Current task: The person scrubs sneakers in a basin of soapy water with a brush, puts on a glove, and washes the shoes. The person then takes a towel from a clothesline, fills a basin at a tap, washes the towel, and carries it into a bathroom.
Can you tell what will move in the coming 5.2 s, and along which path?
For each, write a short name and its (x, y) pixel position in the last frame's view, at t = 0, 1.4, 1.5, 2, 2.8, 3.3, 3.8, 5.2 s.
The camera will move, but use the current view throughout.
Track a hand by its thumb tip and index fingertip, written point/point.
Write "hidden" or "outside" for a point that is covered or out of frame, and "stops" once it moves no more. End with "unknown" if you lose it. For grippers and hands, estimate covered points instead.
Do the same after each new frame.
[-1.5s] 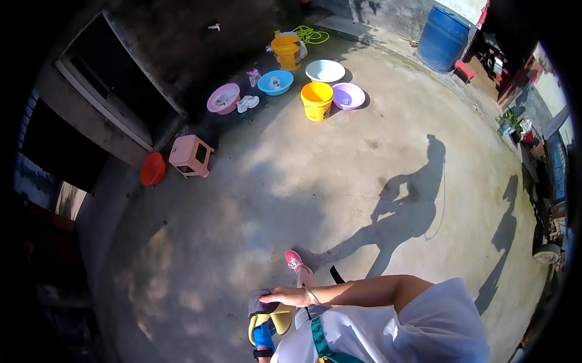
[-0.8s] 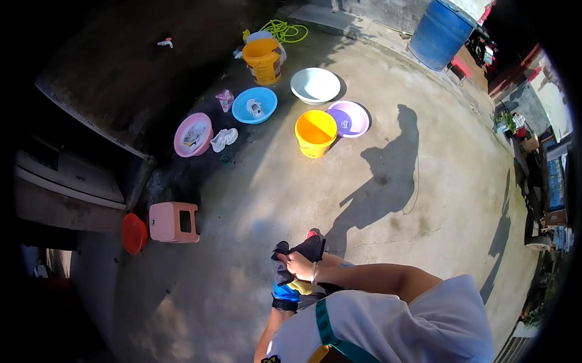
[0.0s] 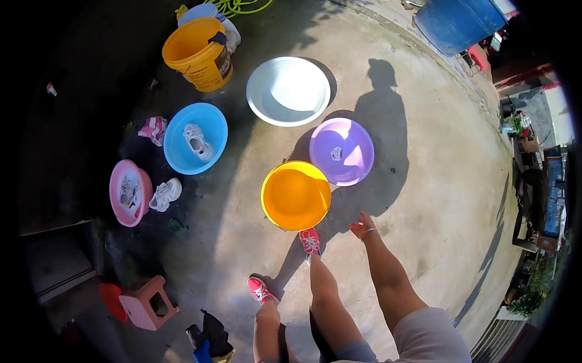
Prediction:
yellow-green and dark gray towel: (215, 338) (157, 280) (143, 273) (101, 197) (88, 152) (82, 158) (66, 167) (85, 124)
purple plastic basin: (341, 152) (170, 188) (132, 201) (76, 155) (72, 122) (68, 126) (75, 120) (78, 122)
left hand: (210, 339)/(208, 336) (117, 283)/(127, 275) (97, 265)/(113, 258) (68, 189)/(71, 188) (63, 147)/(65, 147) (59, 151)/(59, 151) (43, 160)/(47, 162) (73, 142)/(73, 142)
right hand: (359, 210)/(358, 219) (194, 196)/(197, 189) (142, 203)/(147, 196) (64, 109)/(79, 98) (51, 83)/(49, 85) (64, 88)/(70, 72) (73, 103)/(75, 105) (73, 128)/(73, 120)

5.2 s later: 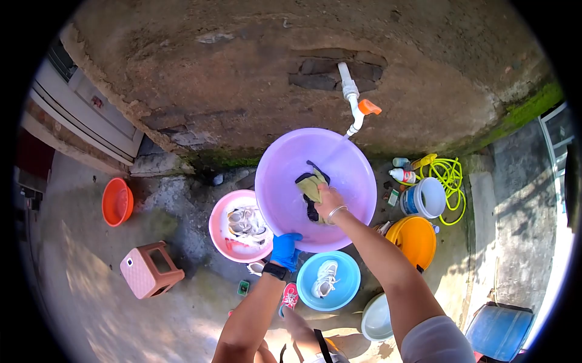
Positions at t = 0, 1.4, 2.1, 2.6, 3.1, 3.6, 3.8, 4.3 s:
yellow-green and dark gray towel: (312, 189) (308, 225) stops
purple plastic basin: (316, 190) (306, 195) (313, 194) (306, 200) (287, 212) (182, 251) (145, 255) (98, 235)
left hand: (299, 237)/(297, 228) (291, 235)/(289, 231) (296, 231)/(290, 221) (292, 233)/(290, 233) (271, 255)/(270, 249) (174, 294)/(174, 286) (140, 295)/(139, 288) (101, 271)/(101, 267)
right hand: (311, 207)/(317, 187) (356, 104)/(367, 106) (369, 111)/(370, 106) (359, 106)/(376, 122) (359, 182)/(364, 185) (196, 258)/(202, 243) (48, 270)/(44, 251) unknown

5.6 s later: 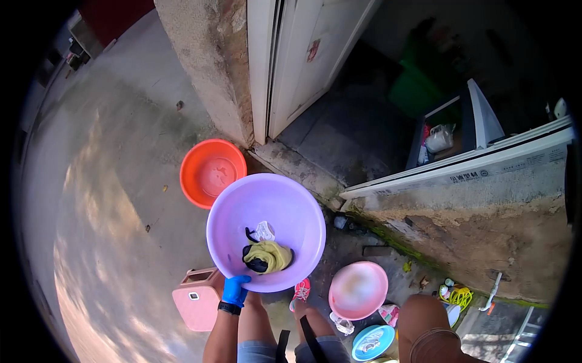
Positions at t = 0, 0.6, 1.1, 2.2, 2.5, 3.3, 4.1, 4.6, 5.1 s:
yellow-green and dark gray towel: (266, 256) (266, 256) (293, 230) (304, 238) (313, 246) (335, 241) (330, 237) (327, 234) (300, 193)
purple plastic basin: hidden (285, 199) (316, 223) (314, 236) stops

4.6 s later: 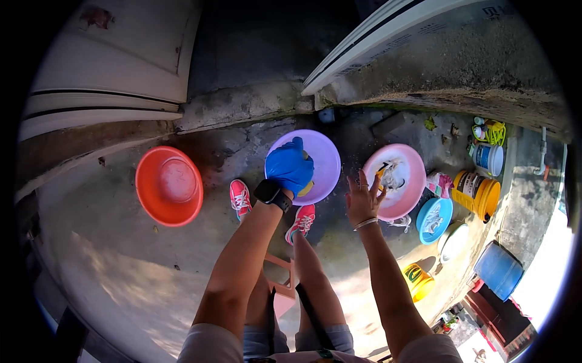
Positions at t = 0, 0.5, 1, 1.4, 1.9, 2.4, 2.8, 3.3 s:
yellow-green and dark gray towel: (305, 188) (223, 178) (148, 94) outside hidden outside outside hidden
left hand: (307, 157)/(301, 152) (259, 152)/(252, 144) (142, 84)/(132, 82) outside unknown
right hand: (345, 189)/(355, 182) (242, 208)/(240, 196) (75, 166)/(73, 156) unknown

